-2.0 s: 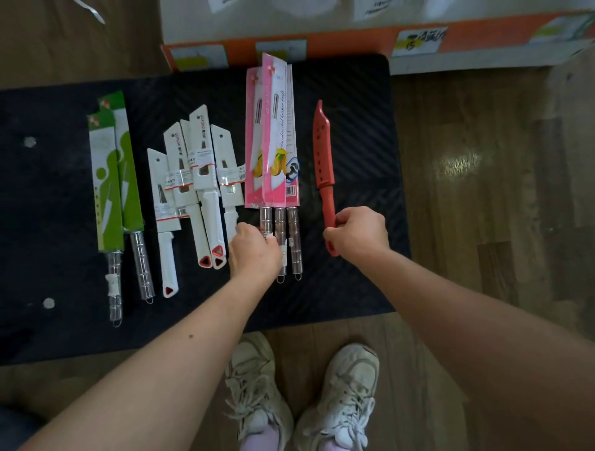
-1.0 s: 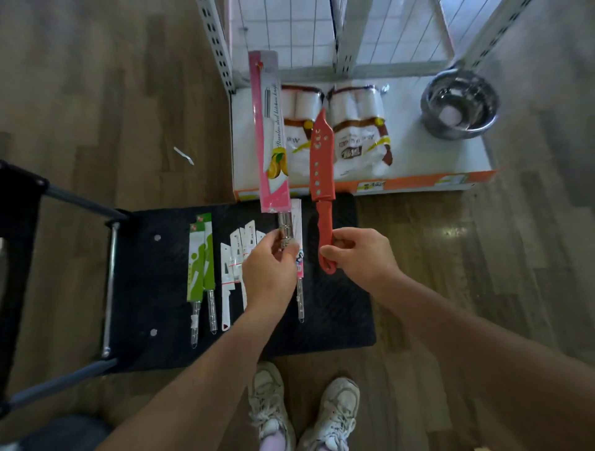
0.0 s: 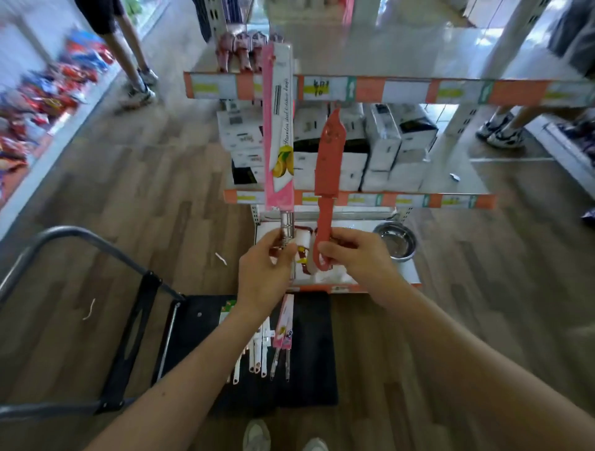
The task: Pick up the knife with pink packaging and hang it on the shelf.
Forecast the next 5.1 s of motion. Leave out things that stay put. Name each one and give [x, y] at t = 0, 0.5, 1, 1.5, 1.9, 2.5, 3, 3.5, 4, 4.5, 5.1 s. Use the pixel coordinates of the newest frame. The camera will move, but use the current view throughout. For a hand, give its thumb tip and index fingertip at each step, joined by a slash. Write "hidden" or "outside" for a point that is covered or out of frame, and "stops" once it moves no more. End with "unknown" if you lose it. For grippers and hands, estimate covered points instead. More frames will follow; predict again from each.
red sheathed knife: [327, 189] [312, 126] [304, 70] [299, 49] [296, 58] stops
knife in pink packaging: [282, 163] [264, 102] [252, 57] [258, 49] [255, 35] [261, 36] [341, 15] [342, 33] [340, 30] [341, 31] [335, 43]
left hand: [296, 239]/[296, 232] [285, 180]/[287, 178] [267, 117]/[269, 119] [274, 85]/[269, 96] [277, 72]/[277, 82] [280, 71]/[284, 75] [352, 48]/[352, 59] [347, 56]/[345, 62] [349, 54]/[345, 60] [351, 48]/[348, 55] [314, 85]/[312, 87]
right hand: [318, 242]/[315, 237] [303, 179]/[297, 171] [294, 103]/[292, 98] [302, 63]/[304, 66] [296, 67]/[300, 73] [295, 64]/[302, 69] [372, 54]/[376, 65] [373, 52]/[373, 66] [364, 55]/[364, 66] [365, 59]/[364, 69] [347, 95]/[345, 99]

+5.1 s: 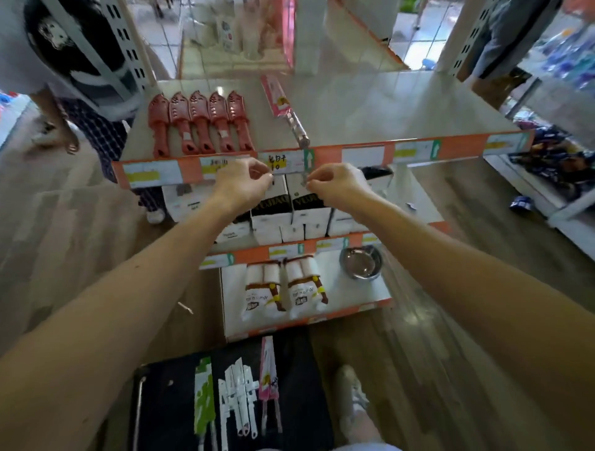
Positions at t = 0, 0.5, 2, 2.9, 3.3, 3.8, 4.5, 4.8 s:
knife in pink packaging: [265, 384] [265, 384] [264, 370] [280, 319] [290, 270] [298, 226] [286, 120] [272, 95]
knife in pink packaging with barcode: [273, 384] [273, 384] [275, 372] [312, 332] [331, 293] [352, 242] [342, 141] [323, 105]
left hand: [271, 170]/[268, 167] [262, 277]/[263, 270] [268, 418]/[259, 414] [288, 390]/[278, 394] [305, 376]/[293, 380] [333, 338]/[318, 347] [307, 182]/[294, 200] [303, 135]/[291, 154]
right hand: [308, 177]/[305, 176] [311, 295]/[310, 291] [274, 416]/[280, 411] [300, 391]/[306, 393] [323, 382]/[332, 380] [359, 347]/[367, 351] [344, 192]/[353, 199] [330, 139]/[338, 146]

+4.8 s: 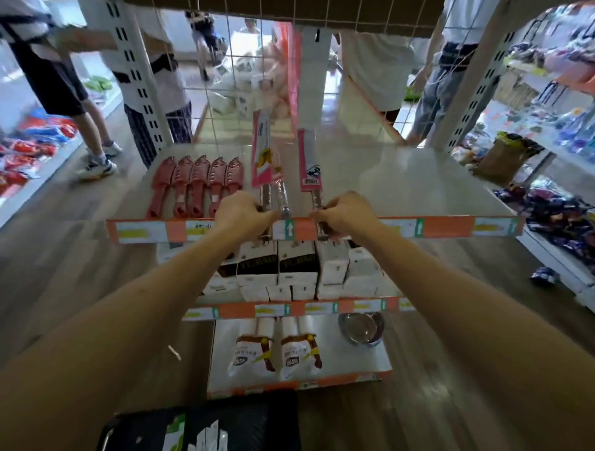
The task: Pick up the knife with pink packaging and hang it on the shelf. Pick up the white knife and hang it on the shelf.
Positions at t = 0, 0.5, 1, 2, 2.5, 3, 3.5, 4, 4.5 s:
knife in pink packaging: [263, 167] [252, 161] [262, 164] [312, 170] [314, 172] [315, 182] stops
knife in pink packaging with barcode: [311, 178] [295, 172] stops
left hand: [279, 209]/[265, 226] [275, 187]/[258, 205] [282, 187]/[268, 204] [331, 196]/[317, 194] [342, 195]/[315, 193] [273, 203]/[262, 195] [161, 348]/[156, 335] outside outside
right hand: [307, 213]/[317, 219] [290, 200]/[303, 206] [289, 190]/[308, 206] [340, 193]/[349, 203] [347, 192]/[353, 204] [338, 200]/[339, 194] [236, 374]/[244, 365] outside outside

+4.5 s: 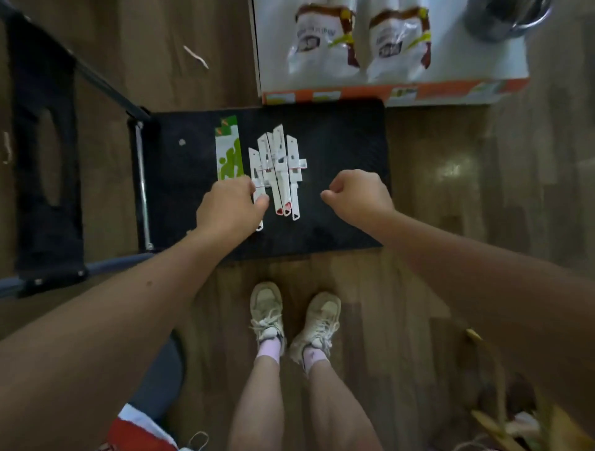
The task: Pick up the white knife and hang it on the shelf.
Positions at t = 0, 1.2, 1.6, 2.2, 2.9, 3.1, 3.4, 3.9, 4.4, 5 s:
white sheathed knife: [258, 184] [261, 185] [291, 85] hidden hidden hidden hidden hidden hidden hidden
white sheathed knife: [282, 169] [294, 175] [347, 80] hidden hidden hidden hidden hidden hidden hidden
left hand: [266, 190]/[254, 188] [267, 197]/[264, 194] [296, 129]/[289, 117] unknown
right hand: [325, 187]/[329, 194] [289, 198]/[298, 202] [331, 132]/[339, 144] unknown

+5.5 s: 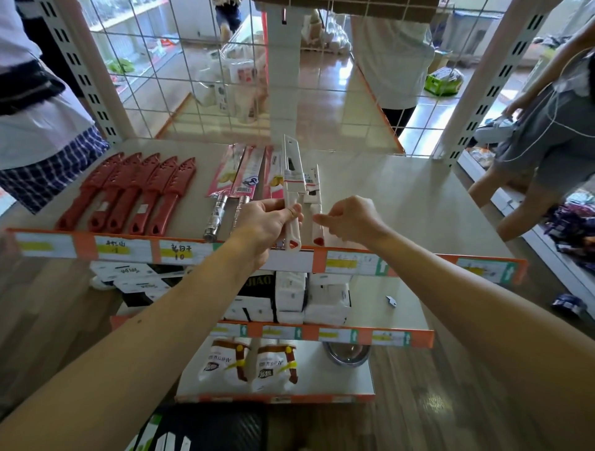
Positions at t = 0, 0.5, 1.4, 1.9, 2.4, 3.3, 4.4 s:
white sheathed knife: [294, 191] [328, 179] [339, 206] stops
left hand: [299, 205]/[299, 205] [327, 201]/[319, 190] [298, 232]/[301, 221] [320, 241]/[325, 225] [342, 260]/[350, 231] [291, 253]/[296, 230] [16, 416]/[69, 359]
right hand: [312, 213]/[329, 230] [323, 169]/[327, 188] [334, 201]/[338, 205] [338, 196]/[344, 201] [332, 202]/[332, 195] [272, 201]/[268, 197] [135, 352]/[153, 332]

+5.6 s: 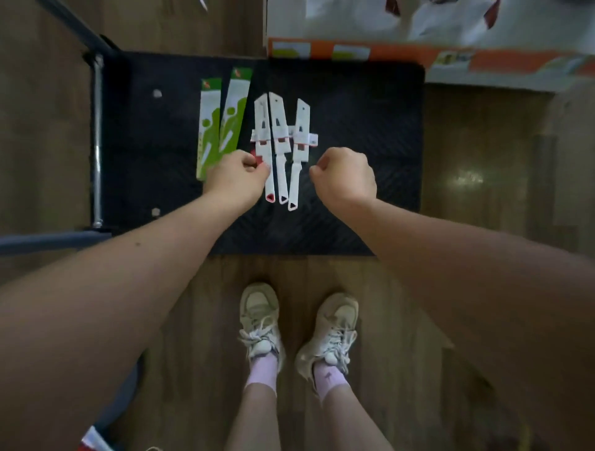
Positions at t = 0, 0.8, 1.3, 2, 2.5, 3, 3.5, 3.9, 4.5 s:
white sheathed knife: [264, 149] [264, 147] [277, 135] hidden hidden hidden hidden hidden hidden
white sheathed knife: [300, 153] [300, 152] [315, 136] hidden hidden hidden hidden hidden hidden
left hand: [267, 155]/[256, 153] [276, 186]/[268, 185] [283, 176]/[285, 172] unknown
right hand: [321, 164]/[318, 171] [291, 185]/[298, 195] [304, 166]/[304, 173] unknown

